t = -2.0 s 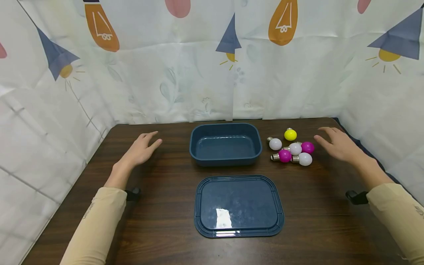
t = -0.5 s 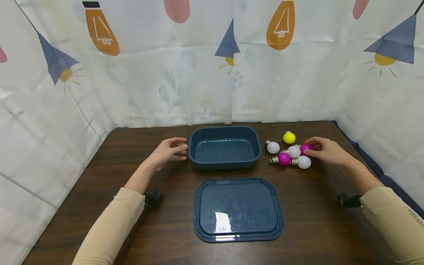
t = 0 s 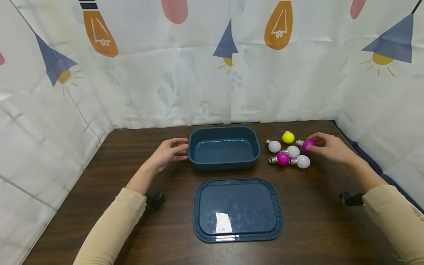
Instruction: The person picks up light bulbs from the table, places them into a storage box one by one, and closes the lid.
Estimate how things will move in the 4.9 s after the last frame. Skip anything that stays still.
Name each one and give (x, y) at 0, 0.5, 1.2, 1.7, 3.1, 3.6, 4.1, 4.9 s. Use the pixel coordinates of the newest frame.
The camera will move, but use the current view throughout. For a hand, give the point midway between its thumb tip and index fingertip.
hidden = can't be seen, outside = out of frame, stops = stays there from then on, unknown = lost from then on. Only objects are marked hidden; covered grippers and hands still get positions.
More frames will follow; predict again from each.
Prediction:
magenta light bulb: (307, 146) (308, 137) (298, 129) (286, 127) (250, 128) (240, 130) (231, 132) (224, 134)
right hand: (303, 144) (303, 135) (294, 127) (283, 125) (244, 127) (234, 128) (225, 131) (218, 132)

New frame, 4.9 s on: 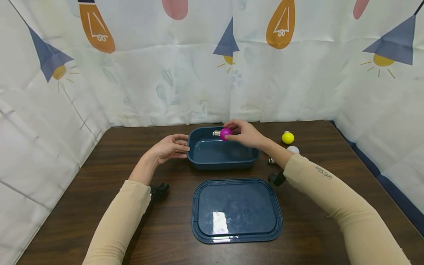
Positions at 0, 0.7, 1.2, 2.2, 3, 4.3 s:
magenta light bulb: (224, 134) (219, 135) (215, 138) (212, 143) stops
right hand: (218, 132) (212, 133) (208, 137) (209, 140) (220, 135) (260, 125)

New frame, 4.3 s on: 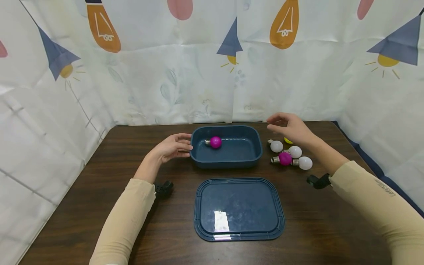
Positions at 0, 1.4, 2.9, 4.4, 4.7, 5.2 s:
yellow light bulb: (289, 141) (290, 138) (291, 134) (279, 124) (276, 124) (271, 124)
right hand: (263, 125) (287, 131) (286, 130) (275, 121) (272, 120) (267, 120)

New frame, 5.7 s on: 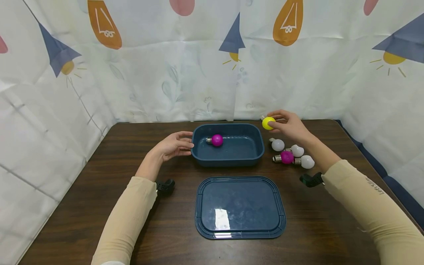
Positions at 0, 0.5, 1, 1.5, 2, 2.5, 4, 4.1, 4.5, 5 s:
yellow light bulb: (268, 123) (262, 123) (255, 126) (250, 128) (245, 131) (239, 134) (222, 144) (221, 144) (219, 144) (218, 145)
right hand: (264, 119) (256, 121) (249, 124) (243, 126) (238, 129) (233, 132) (214, 144) (214, 144) stops

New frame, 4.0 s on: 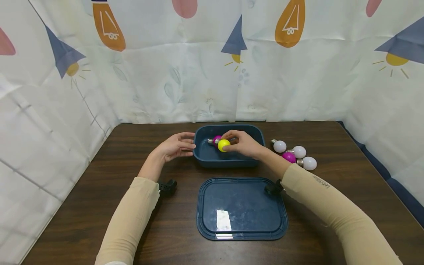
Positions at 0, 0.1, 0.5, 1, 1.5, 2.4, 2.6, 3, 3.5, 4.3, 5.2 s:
yellow light bulb: (224, 145) (223, 145) (221, 145) (220, 146) (218, 146) (214, 149) stops
right hand: (216, 145) (215, 145) (213, 145) (212, 145) (211, 145) (211, 146) (213, 145) (216, 144) (224, 140) (243, 138) (259, 137)

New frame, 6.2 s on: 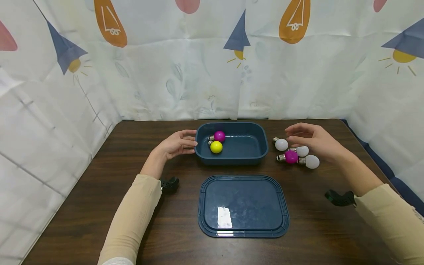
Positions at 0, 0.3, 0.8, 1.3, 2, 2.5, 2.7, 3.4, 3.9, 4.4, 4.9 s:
right hand: (284, 135) (291, 136) (303, 136) (307, 138) (302, 142) (298, 143) (297, 144) (296, 146) (295, 146) (296, 146) (298, 143)

